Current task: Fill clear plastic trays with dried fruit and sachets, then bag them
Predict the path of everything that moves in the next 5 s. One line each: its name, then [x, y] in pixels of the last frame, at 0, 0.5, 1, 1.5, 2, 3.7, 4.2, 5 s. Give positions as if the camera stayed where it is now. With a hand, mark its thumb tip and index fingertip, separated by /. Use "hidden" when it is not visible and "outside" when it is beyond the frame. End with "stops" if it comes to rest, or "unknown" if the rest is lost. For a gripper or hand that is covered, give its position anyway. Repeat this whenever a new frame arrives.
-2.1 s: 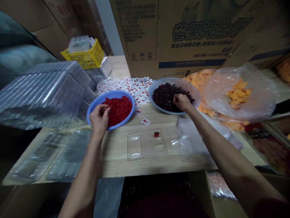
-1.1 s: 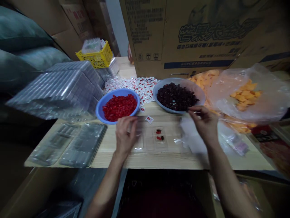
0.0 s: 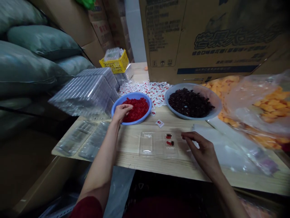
clear plastic compartment tray: [158, 145] [158, 145] [158, 145] [158, 145] [158, 145] [165, 145] [166, 144] [168, 143]
white and red sachet: [159, 124] [159, 124] [159, 124] [160, 122] [160, 136] [158, 137] [158, 137] [162, 137]
white and red sachet: [153, 113] [153, 113] [153, 113] [153, 113] [154, 113] [159, 150] [159, 150] [164, 150]
red dried fruit pieces: hidden [171, 144] [170, 148] [171, 151] [171, 151] [171, 151] [171, 151] [175, 150]
left hand: [135, 106]/[132, 107] [173, 145]/[173, 145] [170, 150]/[173, 150] [162, 123]/[160, 119] [160, 135]/[162, 133] [154, 141]/[154, 138] unknown
right hand: [187, 138]/[183, 136] [179, 151]/[176, 148] [177, 152]/[172, 152] [177, 159]/[172, 154] [155, 112]/[154, 111] outside [265, 104]/[269, 105] [209, 132]/[207, 131]

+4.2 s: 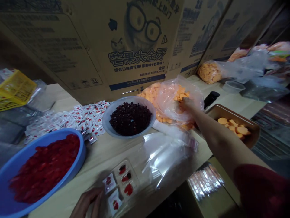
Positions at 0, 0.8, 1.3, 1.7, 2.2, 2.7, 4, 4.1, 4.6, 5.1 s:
clear plastic compartment tray: [109, 205] [99, 217] [99, 217] outside outside [118, 201] [115, 196] stops
white and red sachet: [115, 202] [117, 202] [121, 199] [118, 203] hidden hidden [117, 208] stops
orange mango-shaped piece: hidden [142, 151] [102, 216] [102, 216] hidden hidden outside stops
orange mango-shaped piece: hidden hidden hidden hidden hidden hidden [85, 211] [87, 212] [94, 209] [94, 210]
right hand: [178, 101]/[180, 101] [144, 160]/[146, 155] outside/[104, 207] [114, 217]/[112, 214] [185, 125]/[182, 116] [217, 118]/[223, 119] outside/[89, 208] [87, 217]/[90, 211] [99, 203]/[92, 211] [96, 212]/[92, 217]

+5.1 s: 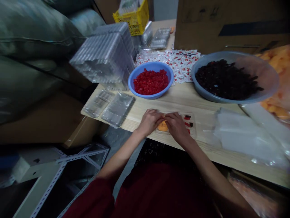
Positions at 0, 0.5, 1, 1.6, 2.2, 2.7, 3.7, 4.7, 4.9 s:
clear plastic compartment tray: [175, 124] [175, 124] [175, 124] [175, 124] [175, 124] [174, 122] [166, 149] [166, 137] [182, 131]
clear plastic tray lid: hidden [121, 109] [120, 107] [105, 107] [175, 126] [175, 122] [168, 149] [167, 138] [184, 132]
white and red sachet: hidden [175, 118] [175, 118] [175, 118] [175, 118] [176, 116] [170, 139] [166, 128] [184, 122]
white and red sachet: [175, 130] [175, 130] [175, 130] [175, 130] [175, 130] [174, 127] [173, 154] [175, 142] [191, 137]
orange mango-shaped piece: [162, 127] [162, 127] [162, 127] [162, 127] [162, 127] [162, 124] [159, 155] [157, 147] [171, 139]
orange mango-shaped piece: [164, 119] [163, 120] [163, 120] [163, 120] [163, 120] [164, 117] [158, 144] [162, 143] [175, 134]
red dried fruit piece: hidden hidden hidden hidden [188, 125] [186, 122] hidden [182, 128] [200, 124]
dark dried fruit piece: hidden hidden hidden hidden [193, 125] [190, 123] hidden [187, 126] [205, 122]
red dried fruit pieces: [187, 130] [187, 130] [187, 130] [187, 130] [187, 130] [185, 129] hidden [185, 136] [201, 131]
left hand: [163, 118]/[165, 118] [126, 107]/[124, 108] [126, 108]/[126, 110] [110, 107]/[111, 108] [154, 124]/[152, 115] [161, 113]/[160, 107] [164, 152]/[164, 147] [165, 142]/[162, 134] [178, 135]/[178, 131]
right hand: [168, 121]/[163, 121] [177, 126]/[173, 122] [182, 130]/[179, 124] [176, 136]/[173, 130] [195, 133]/[196, 121] [191, 125]/[194, 117] [187, 149]/[178, 140] [211, 131]/[211, 134] [213, 134]/[211, 136]

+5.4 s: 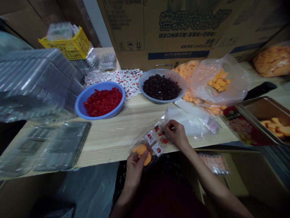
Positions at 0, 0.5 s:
clear plastic bag: [162, 132] [158, 139]
orange mango-shaped piece: [142, 157] [147, 154]
orange mango-shaped piece: [143, 150] [145, 145]
left hand: [147, 151]/[147, 148] [151, 146]/[152, 145]

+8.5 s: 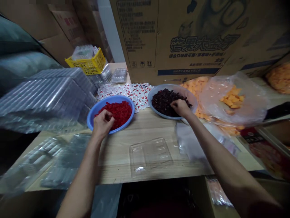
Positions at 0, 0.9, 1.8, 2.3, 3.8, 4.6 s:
left hand: [113, 117]/[112, 116] [157, 142]/[159, 140] [121, 131]/[122, 127] [121, 116]/[120, 116] [123, 118]/[118, 115] [165, 156]/[168, 154]
right hand: [173, 106]/[171, 107] [175, 105]/[173, 106] [160, 142]/[159, 145] [183, 113]/[180, 113] [176, 142]/[171, 141] [173, 170]/[166, 168]

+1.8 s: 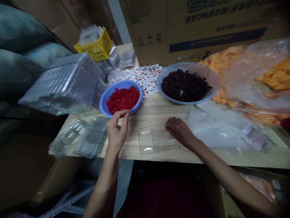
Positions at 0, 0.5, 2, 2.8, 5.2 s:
left hand: [126, 115]/[128, 112] [128, 102]/[128, 102] [131, 103]/[126, 100] [171, 142]/[175, 140] [156, 105]/[158, 98]
right hand: [167, 128]/[166, 131] [197, 97]/[192, 97] [184, 129]/[178, 127] [179, 155]/[172, 152] [141, 85]/[142, 82]

